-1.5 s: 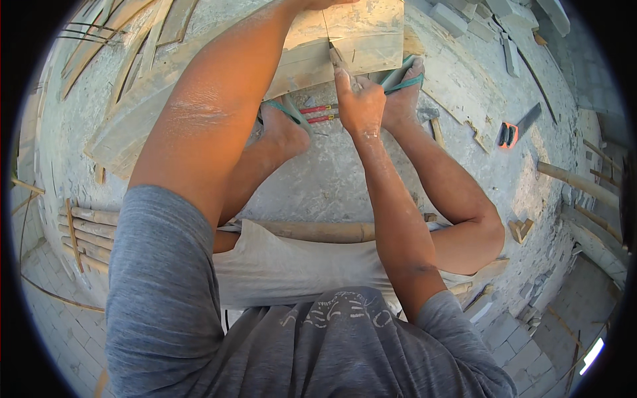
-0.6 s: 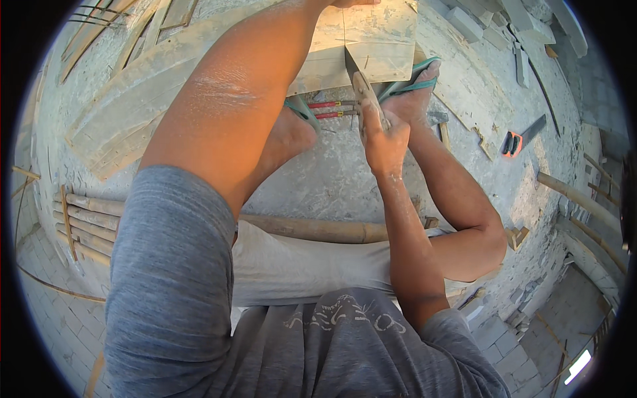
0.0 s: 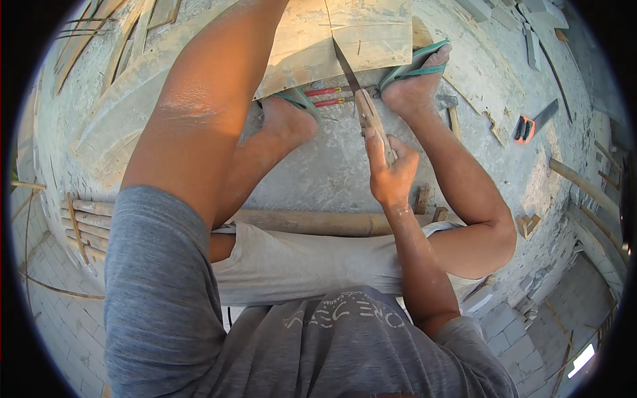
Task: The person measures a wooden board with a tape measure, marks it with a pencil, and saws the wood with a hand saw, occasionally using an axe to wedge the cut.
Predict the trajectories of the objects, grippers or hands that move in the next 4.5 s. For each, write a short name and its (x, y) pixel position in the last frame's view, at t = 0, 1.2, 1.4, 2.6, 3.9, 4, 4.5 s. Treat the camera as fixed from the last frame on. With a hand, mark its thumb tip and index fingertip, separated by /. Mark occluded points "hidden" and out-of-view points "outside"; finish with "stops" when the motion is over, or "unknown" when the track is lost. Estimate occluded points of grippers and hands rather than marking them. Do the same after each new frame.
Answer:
hand saw with wooden handle: (361, 99) (375, 137) (384, 83) (339, 39) (425, 82) (385, 99) (369, 146)
long wooden board formwork: (289, 48) (255, 17) (259, 25) (258, 33) (261, 32) (241, 37) (236, 37)
left hand: outside outside outside outside outside outside (259, 3)/outside
right hand: (370, 131)/(368, 149) (310, 230)/(355, 206) (321, 176)/(361, 162) (357, 90)/(366, 113) (409, 138)/(418, 141) (372, 158)/(384, 152) (358, 196)/(366, 194)

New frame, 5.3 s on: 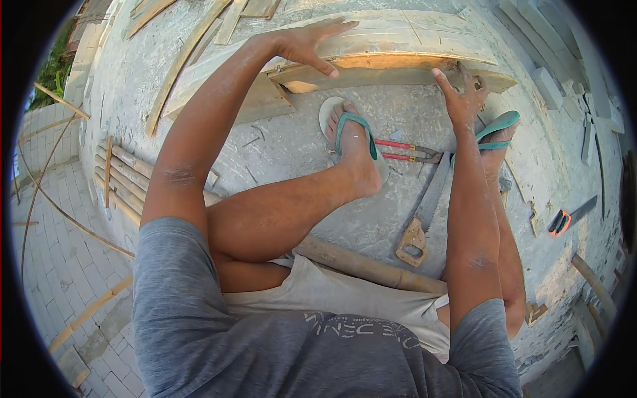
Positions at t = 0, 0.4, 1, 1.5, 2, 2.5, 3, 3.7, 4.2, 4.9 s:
long wooden board formwork: (323, 62) (323, 67) (342, 63) (329, 62) (330, 60) (323, 63) (322, 62) (330, 77) (347, 83) (335, 87)
left hand: (335, 77)/(355, 22) (324, 57)/(329, 34) (325, 51)/(335, 33) (363, 32)/(365, 13) (364, 32)/(369, 25) (251, 24)/(251, 16) (318, 33)/(312, 23) (326, 85)/(330, 59) (348, 125)/(335, 75) (347, 118)/(331, 69)
right hand: (431, 72)/(467, 62) (440, 61)/(477, 62) (434, 59)/(453, 60) (445, 153)/(453, 145) (404, 232)/(413, 225) (434, 71)/(458, 57) (423, 47)/(448, 43) (442, 100)/(453, 98) (440, 122)/(465, 112) (394, 172)/(407, 161)

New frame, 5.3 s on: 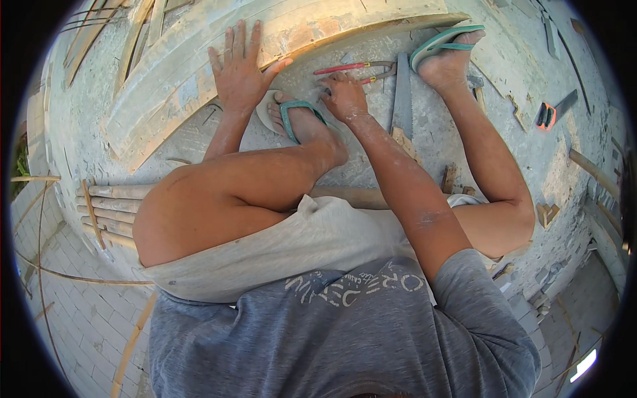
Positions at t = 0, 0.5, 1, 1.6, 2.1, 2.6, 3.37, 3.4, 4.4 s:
small axe with wooden handle: (479, 93) (479, 93) (479, 93) (491, 90) (531, 54) (313, 100) (299, 90) (296, 90) outside
small metal nail: hidden hidden hidden hidden hidden (296, 87) (302, 83) (301, 83) outside
right hand: (323, 91)/(322, 80) (354, 85)/(362, 73) (467, 90)/(476, 85) (489, 98)/(499, 93) (536, 53)/(549, 63) (341, 113)/(342, 97) (328, 100)/(339, 95) (328, 101)/(338, 95) outside

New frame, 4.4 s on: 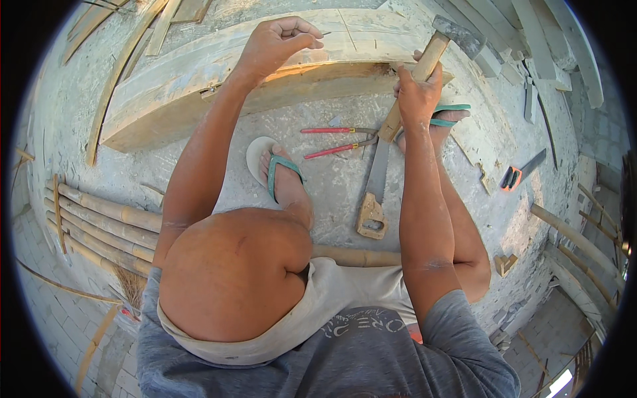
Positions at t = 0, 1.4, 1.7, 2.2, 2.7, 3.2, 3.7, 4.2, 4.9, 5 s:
long wooden board formwork: (274, 70) (269, 73) (265, 73) (260, 76) (261, 77) (258, 79) (256, 87) stops
small axe with wooden handle: (426, 65) (418, 73) (410, 70) (408, 72) (412, 82) (417, 93) (387, 109) (374, 85) (383, 88) (366, 100)
small metal nail: (324, 34) (341, 42) (333, 33) (325, 24) (342, 52) (336, 72) (341, 73) stops
left hand: (312, 38)/(316, 36) (347, 37)/(343, 30) (332, 30)/(330, 19) (333, 33)/(331, 23) (344, 50)/(342, 46) (337, 70)/(336, 67) (338, 73)/(333, 58) (338, 76)/(329, 61) stops
right hand: (400, 61)/(415, 56) (389, 70)/(400, 71) (384, 64)/(392, 67) (379, 64)/(389, 63) (382, 74)/(393, 73) (386, 87)/(401, 84) (388, 130)/(390, 128) (383, 114)/(395, 102) (382, 114)/(400, 112) (372, 124)/(387, 117)

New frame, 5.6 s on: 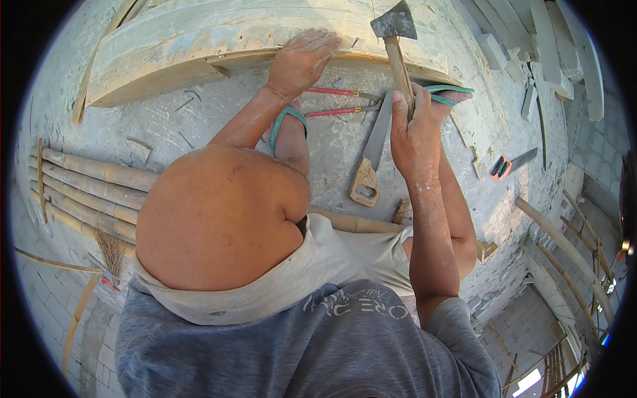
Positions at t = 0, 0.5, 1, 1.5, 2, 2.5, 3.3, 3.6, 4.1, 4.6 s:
hand saw with wooden handle: (371, 154) (371, 154) (371, 154) (371, 154) (371, 154) (371, 154) (371, 154) (374, 147) (372, 152) (427, 160)
long wooden board formwork: (264, 38) (256, 42) (268, 37) (263, 30) (268, 34) (265, 33) (284, 27) (285, 22) (274, 18) (273, 15)
small axe with wooden handle: (397, 65) (447, 44) (380, 76) (424, 37) (376, 82) (398, 48) (340, 172) stops
left hand: (330, 52)/(340, 39) (325, 53)/(333, 44) (330, 52)/(339, 43) (327, 50)/(337, 41) (334, 53)/(342, 46) (331, 55)/(339, 44) (330, 43)/(333, 28) (346, 44)/(354, 8) (307, 26)/outside (336, 15)/outside
right hand: (397, 95)/(411, 84) (419, 68)/(423, 73) (383, 98)/(397, 96) (398, 69)/(408, 67) (394, 82)/(408, 82) (384, 88)/(400, 84) (346, 169)/(352, 166) (359, 185)/(364, 174) (352, 192)/(352, 186) (409, 200)/(417, 194)

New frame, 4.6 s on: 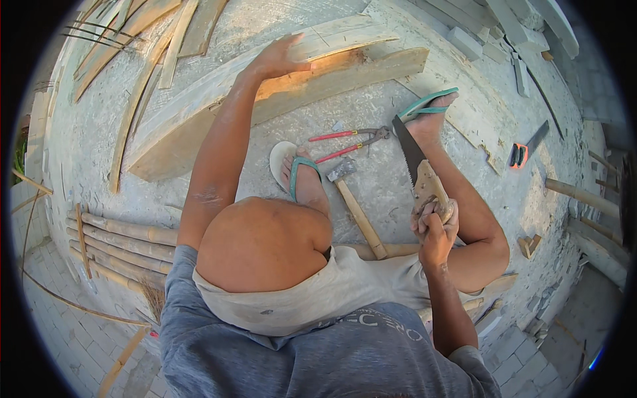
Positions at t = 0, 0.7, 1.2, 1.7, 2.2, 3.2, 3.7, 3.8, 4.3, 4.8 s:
hand saw with wooden handle: (421, 169) (377, 125) (379, 114) (378, 97) (364, 69) (387, 111) (363, 71) (370, 98) (377, 117) (379, 98)
long wooden board formwork: (264, 82) (258, 90) (257, 93) (261, 92) (262, 93) (259, 96) (265, 94) (257, 98) (251, 96) (260, 99)
left hand: (313, 67)/(300, 31) (334, 84)/(312, 47) (330, 83)/(309, 47) (327, 76)/(309, 48) (332, 79)/(315, 50) (327, 88)/(313, 56) (334, 87)/(322, 56) (326, 85)/(312, 56) (325, 86)/(311, 55) (323, 80)/(312, 49)
right hand: (423, 214)/(430, 205) (382, 172)/(394, 179) (370, 150)/(378, 158) (378, 144)/(386, 152) (358, 96)/(366, 103) (382, 157)/(386, 160) (364, 95)/(370, 102) (374, 130)/(379, 134) (375, 156)/(383, 157) (374, 135)/(385, 148)

